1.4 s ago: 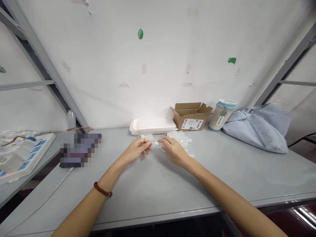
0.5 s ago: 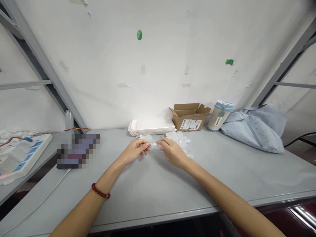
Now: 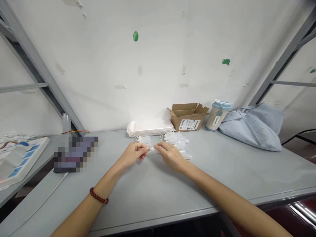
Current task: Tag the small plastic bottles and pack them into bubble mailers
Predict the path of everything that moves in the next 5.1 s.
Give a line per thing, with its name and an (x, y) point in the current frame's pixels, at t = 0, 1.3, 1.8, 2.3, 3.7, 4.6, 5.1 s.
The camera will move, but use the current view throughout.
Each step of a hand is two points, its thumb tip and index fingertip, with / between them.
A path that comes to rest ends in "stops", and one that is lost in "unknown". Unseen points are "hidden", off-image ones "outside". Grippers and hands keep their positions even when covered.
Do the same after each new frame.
small clear plastic bottle with white cap: (156, 149) (144, 138) (142, 150) (144, 151) hidden hidden hidden
small clear plastic bottle with white cap: hidden hidden (174, 158) (174, 158) (162, 156) stops
left hand: (151, 148)/(147, 155) (138, 137)/(138, 141) (139, 146)/(137, 148) (143, 151)/(139, 155) (151, 144)/(153, 153) (155, 149)/(151, 158) (155, 148)/(153, 156)
right hand: (161, 150)/(153, 148) (164, 143)/(158, 142) (170, 148)/(165, 148) (172, 154)/(178, 158) (162, 159)/(168, 160) (160, 161)/(166, 160) (161, 162)/(165, 161)

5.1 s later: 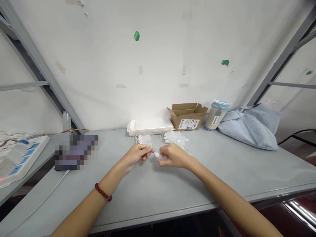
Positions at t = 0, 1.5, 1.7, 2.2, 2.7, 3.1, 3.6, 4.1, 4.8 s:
small clear plastic bottle with white cap: (160, 156) (159, 146) (159, 145) (159, 148) (159, 148) (159, 146) (159, 144) (159, 146) (142, 149)
left hand: (155, 147)/(153, 154) (151, 142)/(148, 152) (150, 143)/(149, 150) (152, 149)/(151, 153) (153, 148)/(150, 155) (151, 145)/(149, 151) (151, 143)/(149, 149) (151, 145)/(149, 151) (136, 137)/(136, 135)
right hand: (160, 160)/(165, 160) (158, 150)/(165, 149) (159, 149)/(164, 150) (159, 150)/(164, 152) (159, 151)/(161, 151) (159, 149)/(162, 149) (159, 147)/(164, 149) (159, 150)/(161, 148) (172, 150)/(166, 149)

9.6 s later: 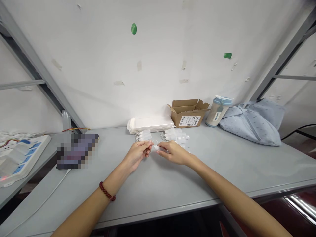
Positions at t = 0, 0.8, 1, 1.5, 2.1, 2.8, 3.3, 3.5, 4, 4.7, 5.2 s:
small clear plastic bottle with white cap: (160, 149) (161, 149) (161, 149) (161, 149) (161, 148) (160, 149) (159, 149) (159, 146) (159, 147) (159, 144) (154, 138)
left hand: (153, 141)/(153, 146) (153, 141)/(153, 146) (153, 141)/(153, 146) (153, 141)/(153, 146) (153, 141)/(153, 146) (154, 142)/(154, 147) (154, 142)/(155, 146) (151, 137)/(153, 146) (152, 141)/(151, 147) (150, 139)/(151, 143) (147, 137)/(145, 140)
right hand: (159, 152)/(164, 154) (159, 152)/(165, 154) (159, 152)/(166, 153) (159, 152)/(166, 154) (159, 152)/(166, 154) (158, 152)/(164, 155) (157, 152)/(162, 155) (156, 149)/(163, 153) (157, 150)/(161, 154) (158, 146)/(158, 149) (161, 142)/(159, 137)

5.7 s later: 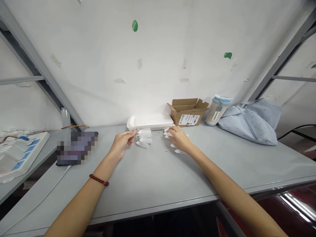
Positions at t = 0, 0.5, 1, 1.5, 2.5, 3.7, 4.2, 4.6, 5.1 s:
small clear plastic bottle with white cap: (144, 133) (143, 149) (143, 149) (144, 150) hidden hidden hidden hidden hidden
small clear plastic bottle with white cap: hidden (171, 133) (171, 133) (170, 134) (162, 135) (161, 138) (161, 139) (160, 141) (160, 142)
left hand: (138, 132)/(137, 135) (138, 145)/(133, 148) (138, 148)/(128, 152) (142, 153)/(141, 151) (153, 146)/(153, 148) (153, 143)/(152, 147) (153, 143)/(152, 147) stops
right hand: (170, 136)/(166, 133) (172, 136)/(168, 134) (172, 136)/(169, 132) (173, 134)/(168, 133) (167, 130)/(164, 133) (165, 132)/(164, 136) (164, 132)/(163, 137) (163, 134)/(163, 140) (163, 136)/(164, 141)

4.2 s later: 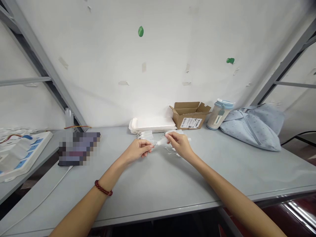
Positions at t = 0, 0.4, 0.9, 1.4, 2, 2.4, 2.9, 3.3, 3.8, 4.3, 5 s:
small clear plastic bottle with white cap: (163, 142) (162, 143) (162, 144) (162, 145) (164, 143) (154, 135) (144, 144) (145, 154) stops
left hand: (155, 146)/(154, 150) (157, 147)/(154, 151) (156, 147)/(154, 152) (157, 146)/(154, 153) (157, 146)/(156, 151) (144, 136)/(142, 142) (139, 142)/(136, 147) (141, 147)/(137, 152) (141, 144)/(134, 151) (143, 143)/(136, 149) (144, 145)/(140, 152)
right hand: (167, 135)/(165, 140) (166, 137)/(165, 142) (165, 138)/(166, 144) (165, 138)/(168, 147) (170, 135)/(173, 145) (165, 138)/(167, 144) (174, 134)/(174, 138) (174, 134)/(174, 138) (179, 134)/(177, 137) (175, 140)/(175, 140) (174, 144)/(172, 144)

